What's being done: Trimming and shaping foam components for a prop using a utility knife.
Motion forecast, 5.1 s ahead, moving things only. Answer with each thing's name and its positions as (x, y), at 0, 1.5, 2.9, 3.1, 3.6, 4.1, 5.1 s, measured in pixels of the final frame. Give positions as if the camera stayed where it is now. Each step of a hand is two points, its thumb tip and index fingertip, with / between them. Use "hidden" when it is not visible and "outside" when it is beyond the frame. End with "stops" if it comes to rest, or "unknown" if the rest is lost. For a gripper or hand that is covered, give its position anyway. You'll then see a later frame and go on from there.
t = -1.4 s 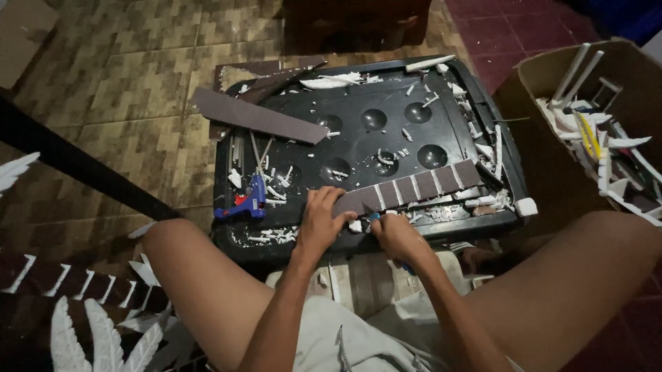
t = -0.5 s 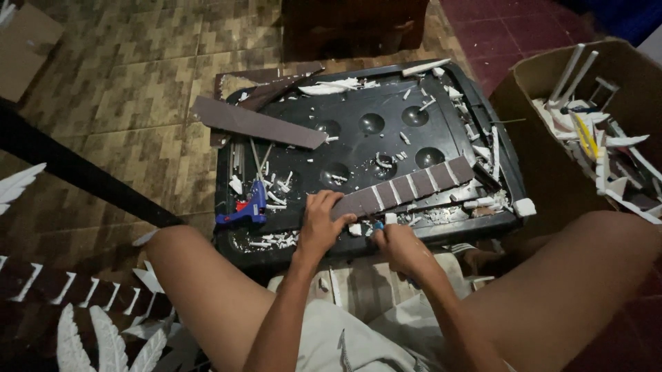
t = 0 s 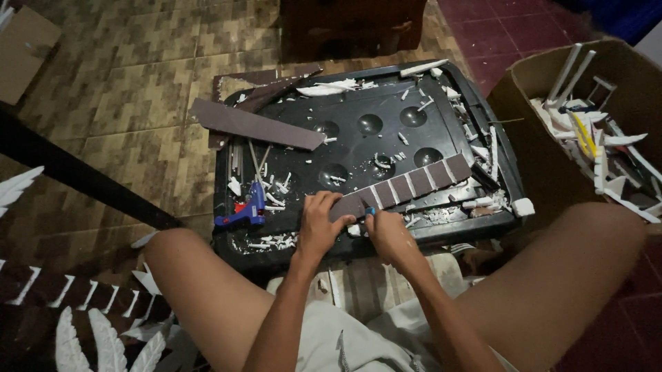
right hand: (365, 220)/(375, 240) (385, 247)/(389, 245) (372, 238)/(382, 245) (373, 240)/(378, 243) (377, 241)/(380, 243) (379, 250)/(381, 244) (377, 253)/(380, 247)

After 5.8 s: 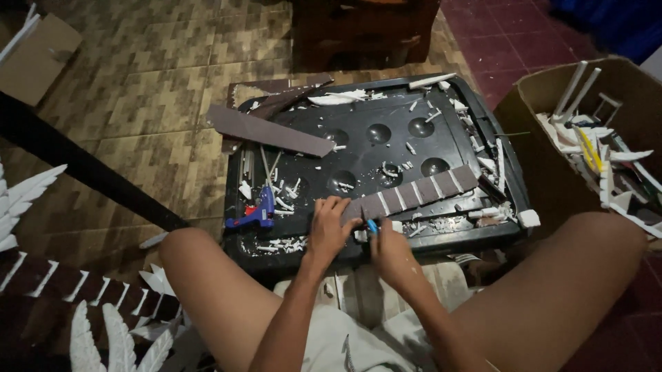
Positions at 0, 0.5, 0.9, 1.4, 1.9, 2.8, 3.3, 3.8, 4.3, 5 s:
right hand: (372, 235)/(380, 230) (370, 234)/(368, 217) (367, 234)/(364, 218) (370, 225)/(365, 220) (370, 223)/(367, 219) (368, 225)/(369, 218) (370, 233)/(368, 227) (373, 228)/(372, 225) (370, 235)/(367, 229) (376, 233)/(374, 226)

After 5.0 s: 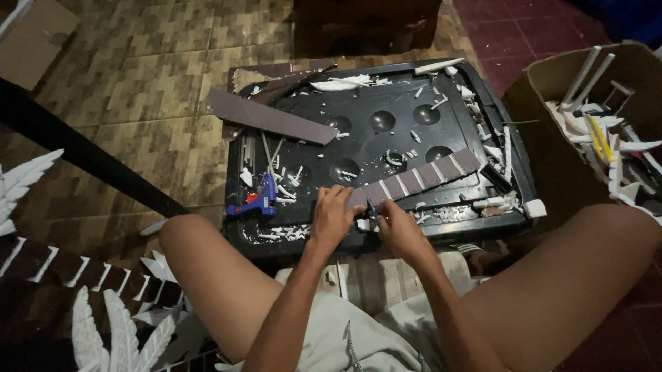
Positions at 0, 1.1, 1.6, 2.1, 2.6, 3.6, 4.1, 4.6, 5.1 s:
blue utility knife: (375, 217) (381, 226) (383, 228) (383, 228) (390, 212) (387, 214) (387, 217) (388, 221) (393, 227)
right hand: (379, 222)/(378, 215) (384, 230)/(380, 224) (385, 233)/(381, 226) (385, 234)/(381, 225) (389, 215)/(383, 206) (391, 229)/(383, 208) (395, 225)/(384, 214) (395, 229)/(388, 224) (396, 232)/(389, 219)

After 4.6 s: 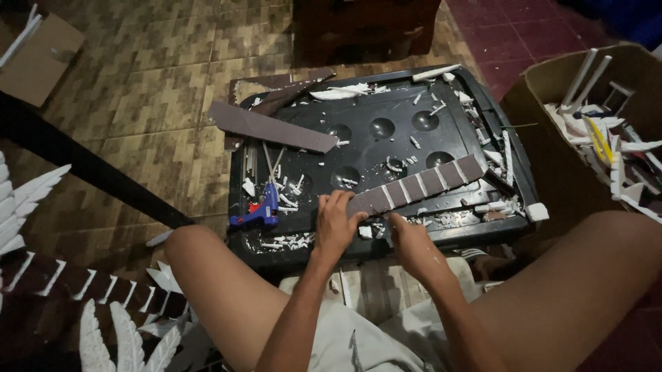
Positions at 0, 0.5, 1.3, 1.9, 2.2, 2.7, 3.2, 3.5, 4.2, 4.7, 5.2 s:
blue utility knife: (389, 228) (394, 234) (394, 243) (393, 247) (388, 247) (393, 228) (387, 226) (386, 225) (387, 226) (388, 231) (391, 230)
right hand: (396, 235)/(388, 231) (397, 239)/(390, 226) (395, 237)/(391, 229) (394, 237)/(390, 231) (390, 233)/(384, 227) (386, 235)/(387, 216) (381, 229)/(383, 214) (381, 231)/(382, 214) (390, 235)/(386, 224) (392, 242)/(387, 227) (391, 234)/(389, 221)

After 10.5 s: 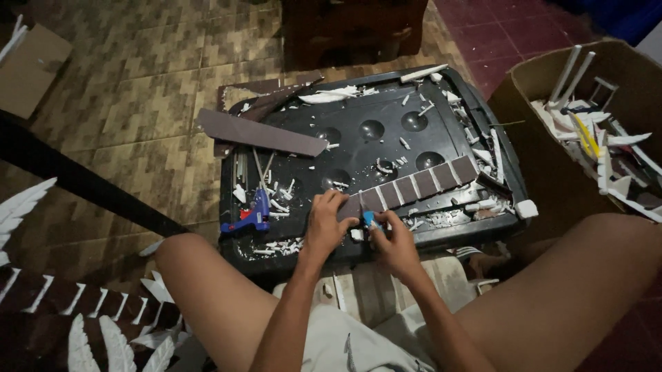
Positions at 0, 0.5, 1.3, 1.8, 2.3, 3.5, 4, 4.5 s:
blue utility knife: (373, 226) (383, 220) (386, 232) (387, 228) (380, 233) stops
right hand: (371, 230)/(372, 221) (376, 227)/(380, 213) (388, 244)/(385, 232) (392, 243)/(385, 223) (382, 241)/(379, 233) (384, 248)/(375, 229) (382, 247)/(374, 226) (383, 244)/(375, 222)

